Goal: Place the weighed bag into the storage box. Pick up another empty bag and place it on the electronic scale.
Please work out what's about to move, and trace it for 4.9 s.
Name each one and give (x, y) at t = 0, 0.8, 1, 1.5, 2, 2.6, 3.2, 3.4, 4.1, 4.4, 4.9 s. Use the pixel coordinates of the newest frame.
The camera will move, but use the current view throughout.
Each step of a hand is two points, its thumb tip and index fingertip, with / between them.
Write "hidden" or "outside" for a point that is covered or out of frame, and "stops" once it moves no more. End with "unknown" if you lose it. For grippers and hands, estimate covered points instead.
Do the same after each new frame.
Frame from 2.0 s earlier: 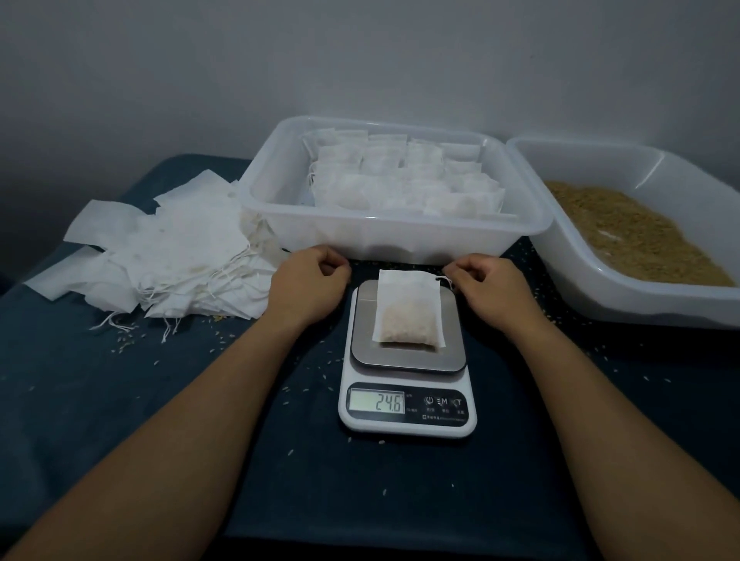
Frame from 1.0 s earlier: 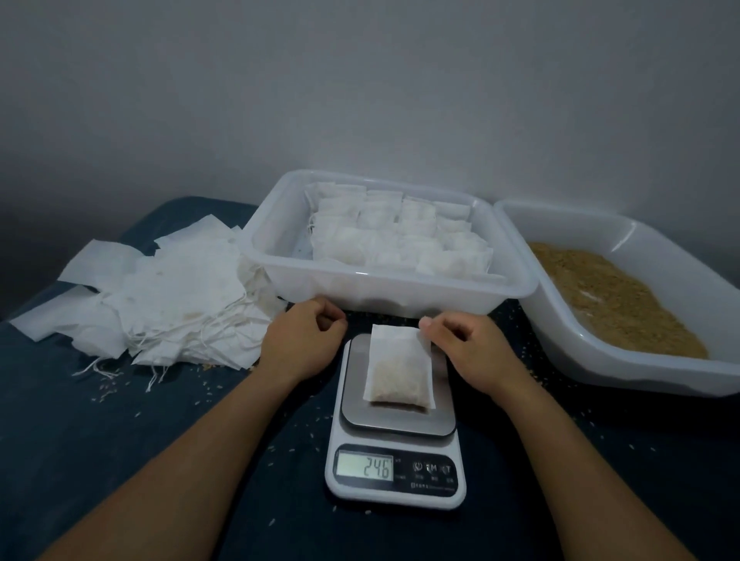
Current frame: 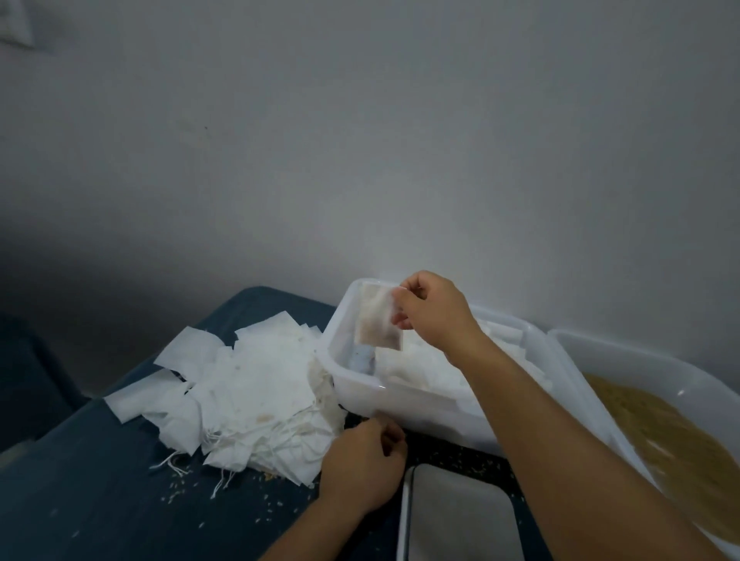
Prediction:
white drawstring filter bag: (379, 317) (396, 352) (393, 358) hidden hidden hidden hidden hidden hidden hidden hidden
white drawstring filter bag: hidden hidden hidden hidden hidden (441, 427) (495, 474) (489, 464) (474, 457) (466, 443) (486, 471)
left hand: (403, 439)/(404, 434) (405, 439)/(403, 428) (405, 442)/(405, 435) (399, 467)/(381, 421) (392, 471)/(380, 429) (410, 398)/(423, 414) (512, 498)/(500, 483) (491, 474)/(494, 470) (448, 446)/(458, 443) (445, 440)/(449, 437) (500, 499)/(495, 425)
right hand: (400, 294)/(398, 300) (393, 307)/(395, 311) (388, 290)/(390, 278) (317, 398)/(308, 396) (313, 395)/(305, 389) (466, 408)/(458, 402) (492, 435)/(485, 439) (491, 432)/(483, 433) (487, 460)/(485, 442) (479, 471)/(480, 452) (496, 476)/(505, 494)

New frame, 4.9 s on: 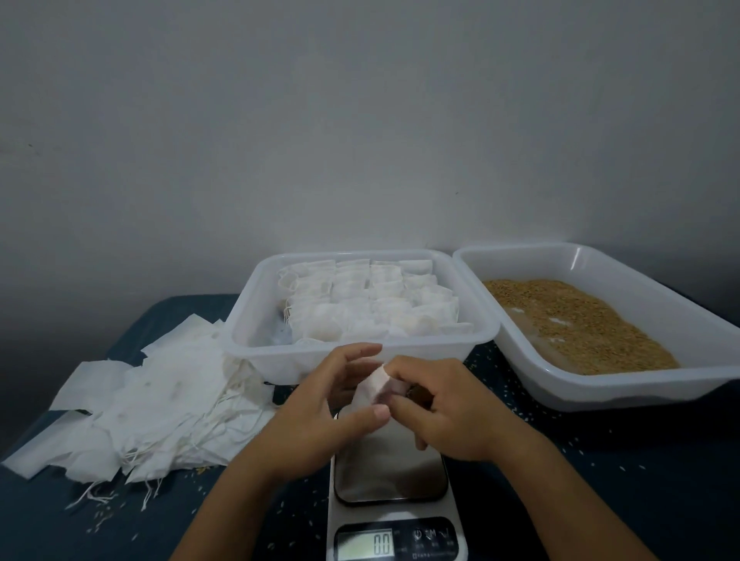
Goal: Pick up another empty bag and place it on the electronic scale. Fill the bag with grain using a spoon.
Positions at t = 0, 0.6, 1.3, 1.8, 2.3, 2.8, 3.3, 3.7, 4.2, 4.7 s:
white drawstring filter bag: (375, 391) (398, 395) (393, 397) (384, 394) (376, 386) (354, 372) (348, 376) (358, 388) (354, 383) (350, 378)
clear plastic scoop: (540, 327) (540, 327) (530, 323) (505, 298) (503, 274) (481, 249) (418, 345) (407, 353) (388, 336) (580, 299)
left hand: (388, 409)/(381, 350) (424, 418)/(427, 399) (422, 416)/(416, 390) (410, 413)/(408, 377) (405, 402)/(398, 379) (380, 385)/(369, 372) (370, 382)/(353, 376) (383, 396)/(370, 382) (377, 390)/(361, 386) (373, 381)/(367, 379)
right hand: (384, 392)/(390, 404) (431, 359)/(421, 361) (535, 329)/(560, 345) (510, 302)/(524, 314) (512, 283)/(519, 300) (509, 274)/(508, 270) (476, 344)/(459, 321) (453, 330)/(433, 310) (435, 322)/(406, 302) (605, 293)/(622, 276)

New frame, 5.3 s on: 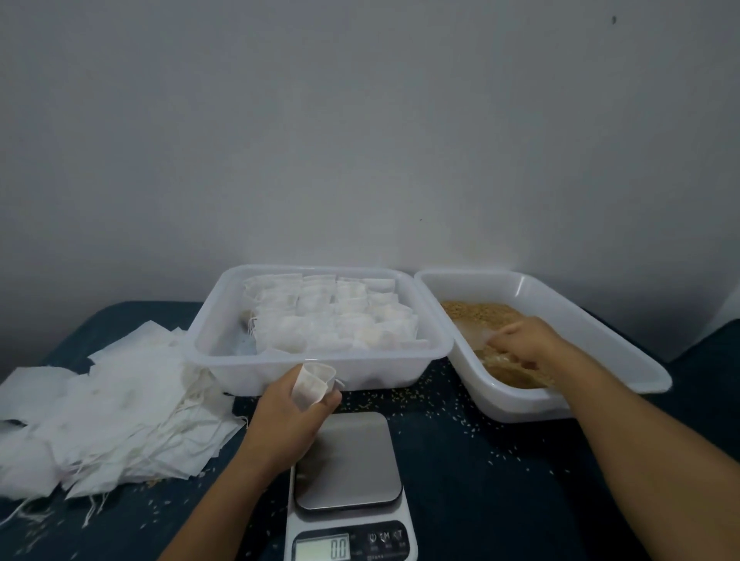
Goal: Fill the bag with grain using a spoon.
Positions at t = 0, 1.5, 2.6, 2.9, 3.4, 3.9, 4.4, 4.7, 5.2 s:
white drawstring filter bag: (312, 387) (315, 391) (320, 420) (319, 431) (343, 385) (344, 388) (345, 373) (333, 373) (338, 378)
clear plastic scoop: (478, 335) (357, 352) (337, 292) (316, 312) (364, 288) (344, 306) (366, 291) (392, 280) (510, 346)
left hand: (334, 393)/(338, 382) (332, 397)/(320, 397) (352, 407)/(366, 392) (355, 410)/(372, 402) (336, 376)/(337, 390) (337, 386)/(343, 377) (356, 410)/(352, 390) (345, 395)/(339, 381) (338, 397)/(338, 383)
right hand: (485, 339)/(494, 348) (401, 341)/(378, 320) (347, 382)/(359, 373) (340, 399)/(364, 391) (363, 367)/(380, 363) (358, 382)/(379, 381) (363, 373)/(380, 376) (394, 335)/(409, 336) (521, 345)/(530, 337)

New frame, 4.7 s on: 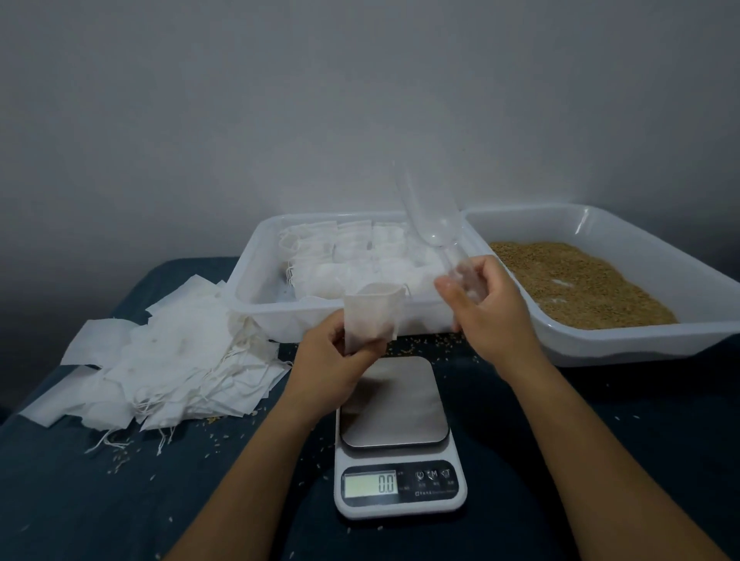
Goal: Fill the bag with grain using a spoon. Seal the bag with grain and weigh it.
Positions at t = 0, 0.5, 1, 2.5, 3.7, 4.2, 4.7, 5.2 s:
white drawstring filter bag: (372, 317) (378, 322) (373, 322) (360, 323) (365, 317) (367, 315) (390, 329) (388, 362)
clear plastic scoop: (432, 214) (570, 285) (527, 276) (424, 285) (442, 271) (383, 231) (390, 230) (363, 272)
left hand: (386, 339)/(379, 325) (380, 342)/(379, 327) (376, 344)/(376, 327) (357, 341)/(363, 334) (366, 337)/(366, 330) (392, 337)/(388, 324) (380, 321)/(392, 328) (383, 349)/(388, 345)
right hand: (437, 275)/(454, 276) (585, 283)/(596, 274) (533, 277)/(533, 286) (495, 269)/(473, 251) (521, 281)/(498, 262) (402, 309)/(406, 300) (400, 315)/(428, 322) (393, 352)/(426, 346)

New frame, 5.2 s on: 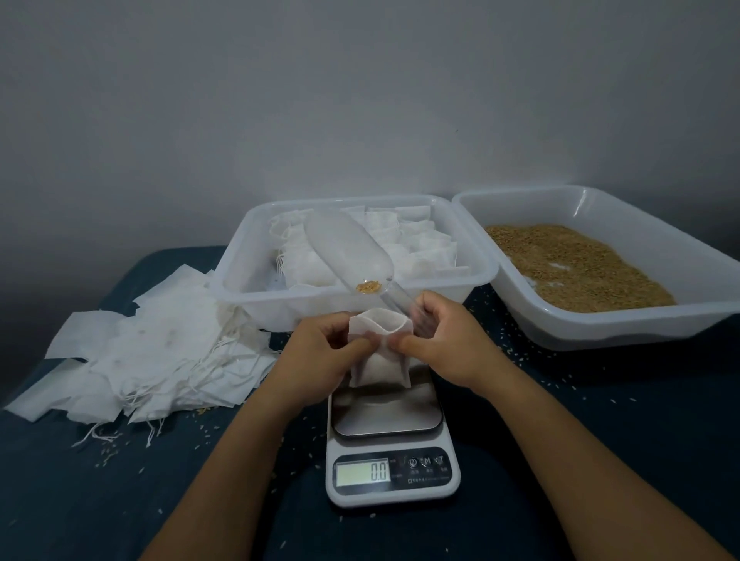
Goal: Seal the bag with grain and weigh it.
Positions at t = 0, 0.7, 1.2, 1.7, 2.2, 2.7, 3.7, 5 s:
white drawstring filter bag: (379, 348) (381, 373) (381, 373) (381, 373) (382, 370) (388, 350) (501, 197) (524, 197)
clear plastic scoop: (353, 257) (364, 254) (384, 240) (460, 193) (536, 272) (537, 274) stops
left hand: (375, 336)/(379, 332) (355, 329)/(351, 319) (325, 315)/(324, 317) (341, 322)/(340, 329) (358, 331)/(352, 312) (373, 314)/(358, 297) (488, 220)/(480, 211) (515, 229)/(506, 214)
right hand: (385, 339)/(419, 332) (399, 321)/(429, 326) (415, 297)/(426, 295) (482, 234)/(489, 234) (547, 283)/(563, 285) (424, 251)/(417, 222) (516, 191)/(512, 190) (542, 188)/(540, 188)

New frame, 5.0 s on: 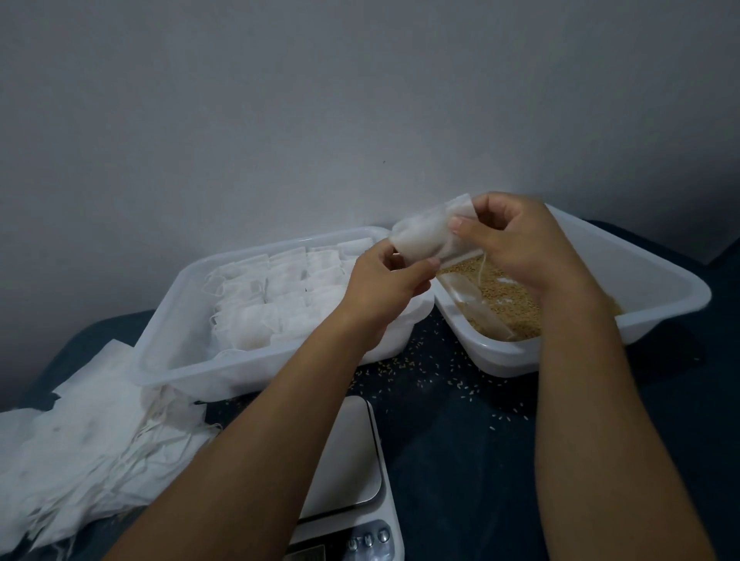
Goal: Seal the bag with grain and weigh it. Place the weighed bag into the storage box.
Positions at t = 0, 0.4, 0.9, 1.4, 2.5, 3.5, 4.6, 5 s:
white drawstring filter bag: (435, 232) (378, 280) (276, 329) (295, 395) (331, 423) (331, 423) (230, 361) (174, 313)
left hand: (435, 263)/(426, 248) (403, 322)/(393, 302) (300, 365)/(289, 325) (292, 385)/(287, 386) (263, 396)/(259, 391) (270, 406)/(268, 409) (273, 405)/(268, 412) (268, 405)/(269, 398)
right hand: (452, 220)/(451, 220) (369, 265)/(363, 239) (290, 314)/(296, 315) (308, 402)/(304, 372) (363, 365)/(363, 369) (332, 365)/(327, 377) (212, 336)/(207, 326) (168, 279)/(146, 282)

